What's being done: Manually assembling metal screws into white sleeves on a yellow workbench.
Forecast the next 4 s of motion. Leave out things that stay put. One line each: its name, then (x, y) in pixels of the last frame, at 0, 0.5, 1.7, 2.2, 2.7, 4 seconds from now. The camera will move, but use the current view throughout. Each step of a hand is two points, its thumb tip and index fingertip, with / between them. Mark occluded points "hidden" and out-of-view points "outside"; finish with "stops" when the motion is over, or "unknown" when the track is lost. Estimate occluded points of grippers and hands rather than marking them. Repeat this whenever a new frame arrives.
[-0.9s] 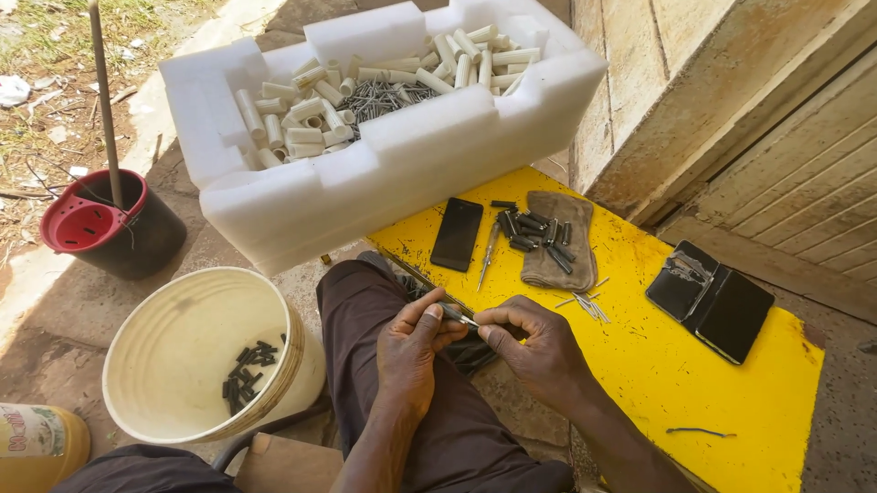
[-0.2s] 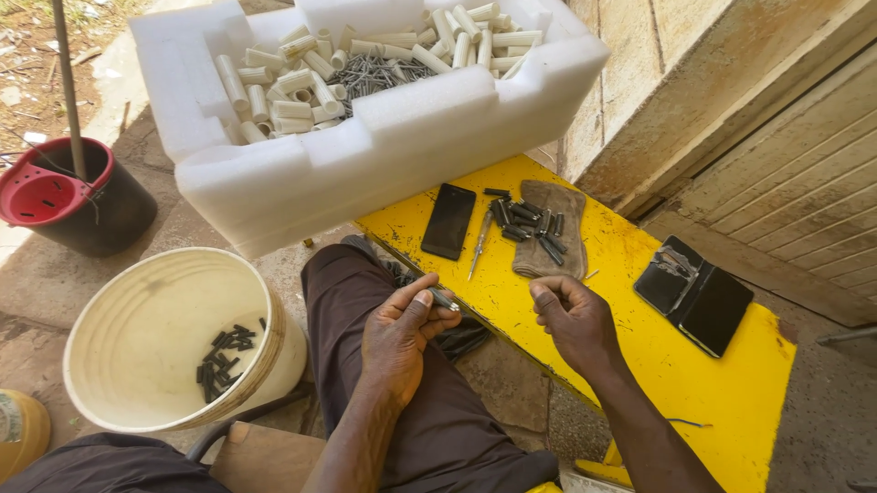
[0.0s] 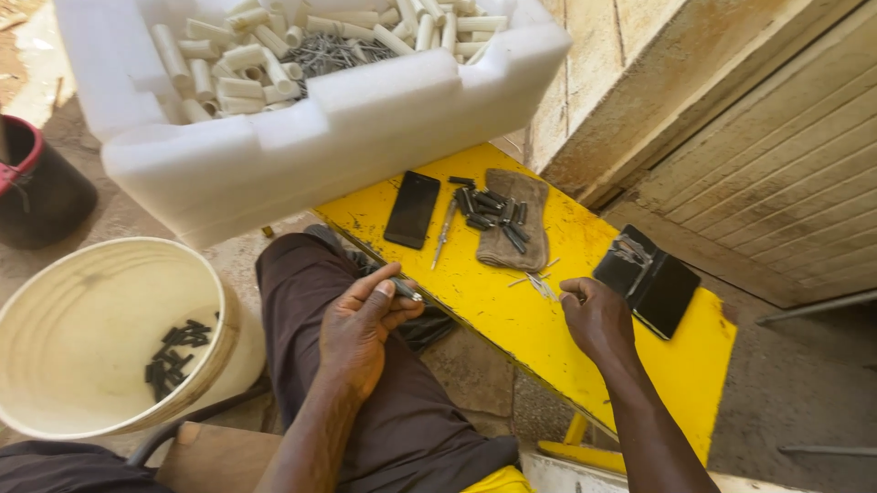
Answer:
right hand: (567, 296)/(563, 288) (562, 298)/(561, 298) (439, 306)/(427, 298) (432, 304)/(420, 301) (416, 308)/(408, 301) (413, 319)/(408, 302)

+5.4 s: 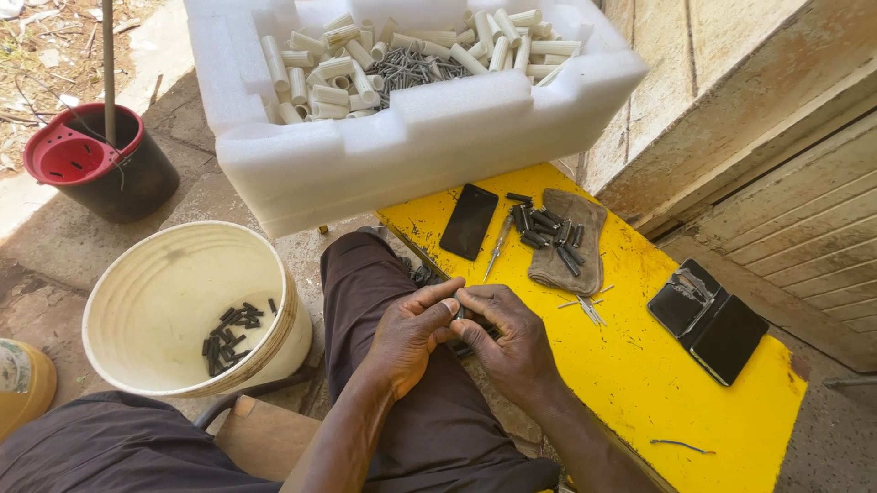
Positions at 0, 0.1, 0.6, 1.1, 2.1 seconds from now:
small dark cylindrical sleeve: (462, 310) (473, 302) (524, 269) hidden hidden
left hand: (456, 302)/(462, 276) (454, 302)/(463, 278) (454, 291)/(440, 263) (314, 238)/(341, 221) (471, 295)/(470, 276)
right hand: (455, 319)/(458, 286) (457, 320)/(458, 292) (534, 275)/(522, 263) (581, 240)/(578, 230) (503, 289)/(496, 274)

